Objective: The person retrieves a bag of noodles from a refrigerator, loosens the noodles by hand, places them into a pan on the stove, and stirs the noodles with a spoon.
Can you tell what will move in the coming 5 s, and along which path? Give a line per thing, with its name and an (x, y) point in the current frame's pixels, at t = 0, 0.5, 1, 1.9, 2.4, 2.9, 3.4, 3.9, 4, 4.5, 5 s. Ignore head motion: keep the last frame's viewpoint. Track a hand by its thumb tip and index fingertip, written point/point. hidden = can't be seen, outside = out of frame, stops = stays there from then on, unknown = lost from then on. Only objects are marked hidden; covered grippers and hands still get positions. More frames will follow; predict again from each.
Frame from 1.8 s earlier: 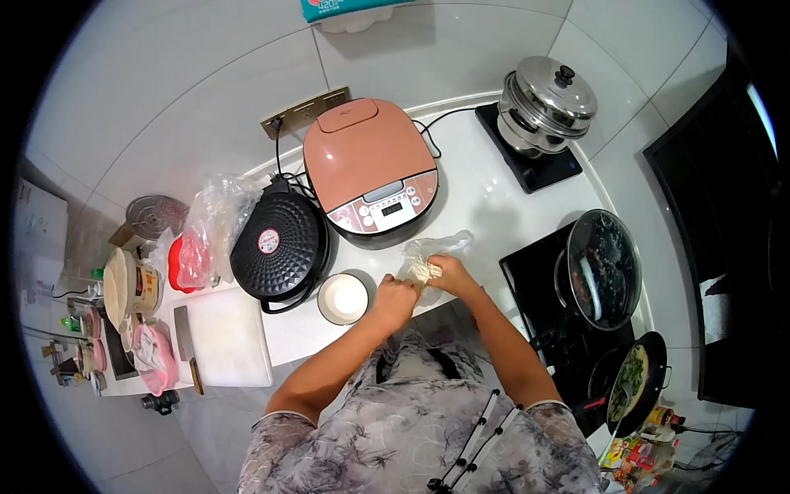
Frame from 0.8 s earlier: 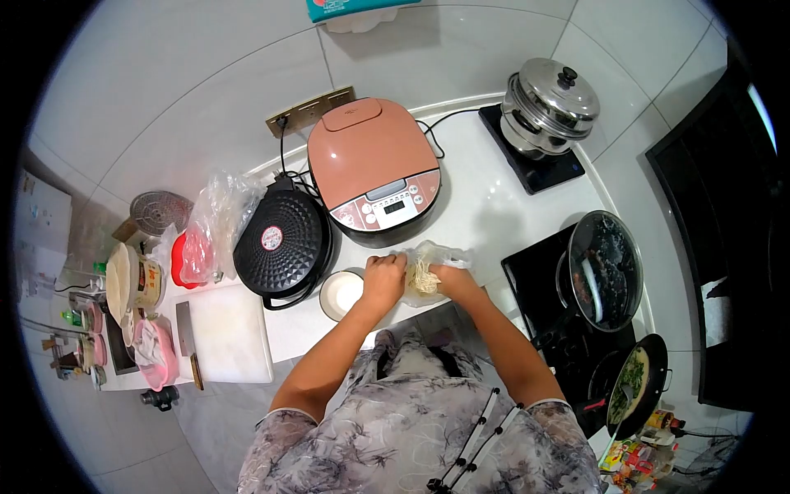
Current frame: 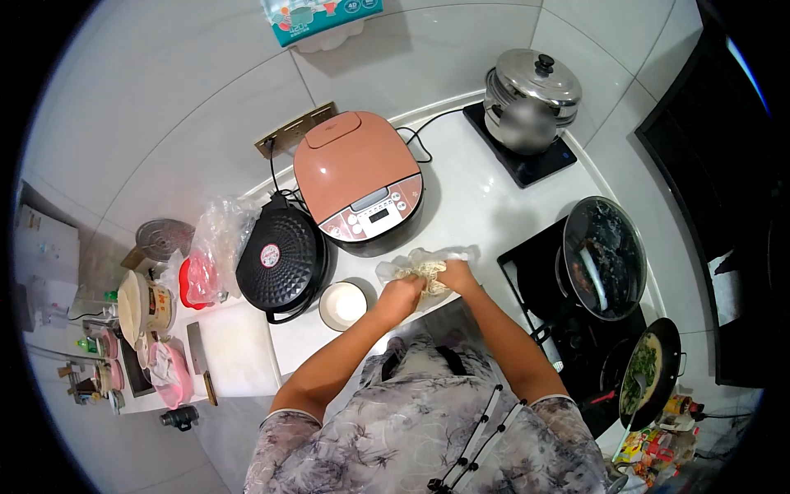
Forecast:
clear plastic noodle bag: (427, 268) (420, 287) stops
left hand: (416, 292)/(419, 286) (426, 280)/(423, 250) (427, 285)/(422, 258) (419, 278)/(420, 262) (422, 278)/(424, 257) (425, 284)/(421, 262) (418, 282)/(413, 264) (422, 280)/(419, 268) (422, 282)/(419, 271) (423, 285)/(418, 277) (419, 282)/(413, 277)

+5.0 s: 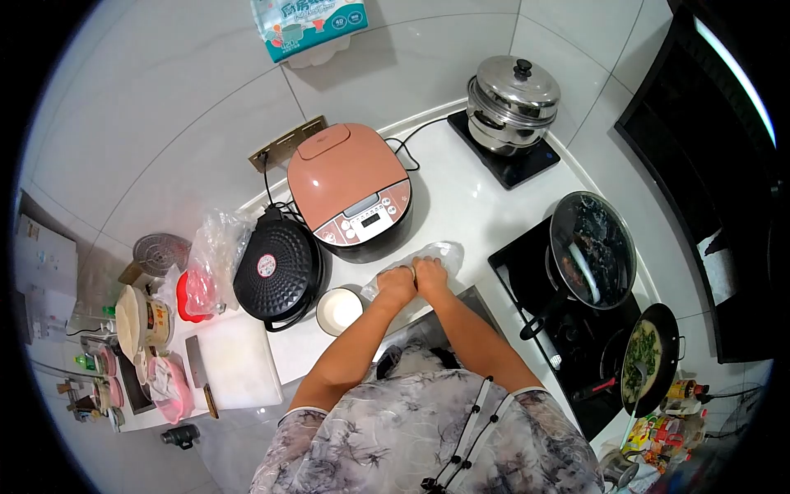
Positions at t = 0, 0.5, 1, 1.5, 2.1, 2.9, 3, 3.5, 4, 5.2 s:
clear plastic noodle bag: (418, 264) (418, 264) (418, 264) (418, 264) (418, 264) (418, 264) (418, 264) (405, 278) (409, 284) (421, 280)
left hand: (412, 283)/(406, 279) (409, 278)/(402, 272) (405, 282)/(401, 276) (404, 284)/(397, 274) (412, 275)/(405, 268) (422, 273)/(414, 258) (424, 272)/(413, 256) (407, 317)/(403, 307) (400, 321)/(402, 314) (409, 291)/(408, 286)
right hand: (419, 273)/(418, 267) (417, 271)/(418, 262) (422, 271)/(425, 263) (429, 276)/(430, 261) (431, 276)/(427, 269) (403, 294)/(404, 265) (402, 285)/(405, 263) (420, 278)/(417, 269) stops

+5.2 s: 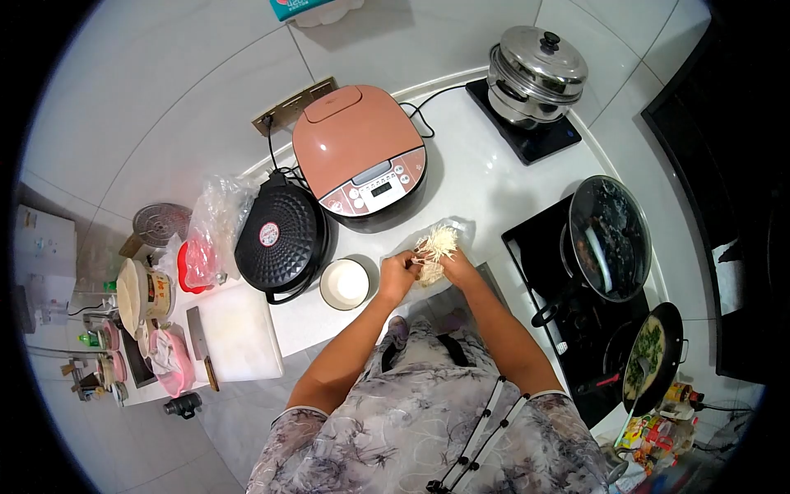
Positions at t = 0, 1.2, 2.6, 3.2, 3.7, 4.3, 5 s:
bundle of pale noodles: (436, 249) (442, 241) (438, 246) (438, 237) (436, 235) (451, 217) (441, 214)
clear plastic noodle bag: (432, 254) (421, 264) (450, 231) stops
left hand: (418, 266)/(418, 261) (418, 300)/(411, 295) (427, 272)/(422, 263) (432, 274)/(426, 270) (436, 277)/(433, 273) (431, 246)/(423, 234) (437, 209)/(436, 201)
right hand: (429, 254)/(424, 245) (438, 236)/(440, 228) (438, 237)/(436, 229) (438, 231)/(441, 232) (447, 232)/(452, 227) (458, 205)/(465, 200) (457, 231)/(461, 209)

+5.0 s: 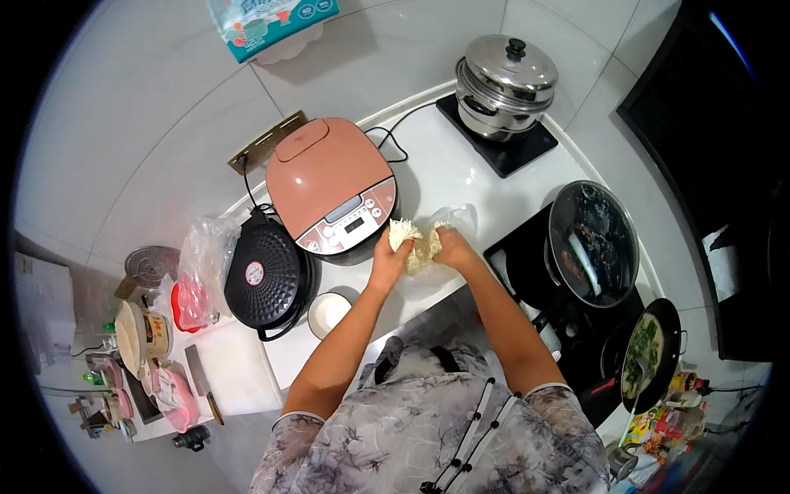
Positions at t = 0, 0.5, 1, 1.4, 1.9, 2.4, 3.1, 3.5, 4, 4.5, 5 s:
bundle of pale noodles: (417, 242) (426, 232) (441, 236) (436, 240) (429, 238) (431, 247) (426, 251) stops
left hand: (410, 239)/(409, 231) (430, 237)/(421, 228) (440, 243)/(430, 227) (419, 244)/(417, 231) (431, 260)/(423, 236) (420, 247)/(418, 252) (416, 249)/(416, 248) (422, 251)/(421, 249) (419, 248)/(419, 244) (406, 244)/(418, 243) (413, 244)/(416, 239)
right hand: (436, 256)/(438, 233) (410, 259)/(414, 235) (419, 247)/(420, 230) (431, 238)/(429, 231) (426, 224)/(425, 220) (429, 232)/(425, 230) (429, 250)/(426, 242) (434, 255)/(430, 247) (441, 245)/(438, 238) (444, 252)/(438, 237) (443, 244)/(436, 236)

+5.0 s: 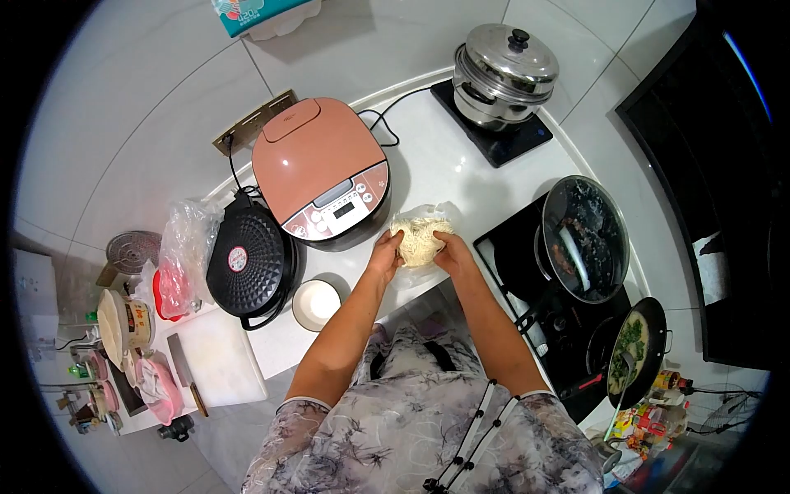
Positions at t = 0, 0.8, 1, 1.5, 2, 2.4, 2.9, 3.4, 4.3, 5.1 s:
left hand: (403, 231)/(406, 227) (413, 239)/(413, 241) (422, 263)/(417, 242) (424, 256)/(423, 247) (408, 253)/(403, 253) (386, 224)/(392, 224) (395, 208)/(402, 209) (419, 241)/(413, 235) stops
right hand: (434, 232)/(426, 224) (427, 225)/(421, 223) (432, 222)/(424, 221) (433, 215)/(425, 214) (436, 209)/(439, 206) (428, 217)/(435, 215) (435, 219)/(441, 217) (437, 221)/(437, 216) (439, 231)/(434, 222) (423, 233)/(423, 228)

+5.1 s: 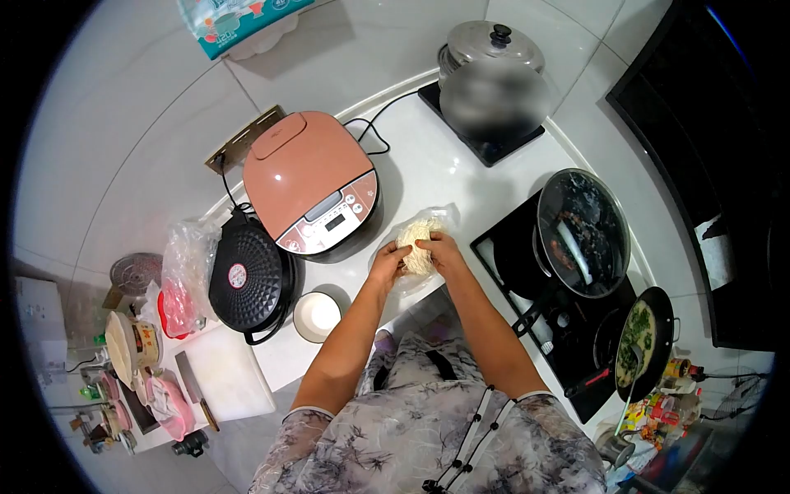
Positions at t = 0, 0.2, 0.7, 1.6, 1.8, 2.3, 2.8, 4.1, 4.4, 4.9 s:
bundle of pale noodles: (418, 246) (416, 246) (416, 246) (421, 244) (415, 244) (415, 245) (416, 242) (395, 261) (394, 264) (394, 285)
clear plastic noodle bag: (416, 248) (416, 248) (416, 248) (416, 248) (416, 248) (416, 250) (419, 241) (404, 256) (399, 257) (406, 265)
left hand: (407, 247)/(409, 244) (400, 244)/(400, 245) (399, 240)/(397, 238) (404, 257)/(398, 247) (399, 254)/(389, 244) (403, 262)/(400, 254) (402, 291)/(398, 286) (385, 284)/(377, 260) (384, 280)/(379, 258) (394, 256)/(401, 238)
right hand: (417, 239)/(417, 233) (422, 238)/(423, 234) (423, 232)/(427, 224) (431, 230)/(443, 220) (427, 227)/(439, 218) (426, 237)/(436, 226) (403, 268)/(400, 260) (419, 256)/(423, 243) (413, 264)/(415, 248) (401, 270)/(398, 256)

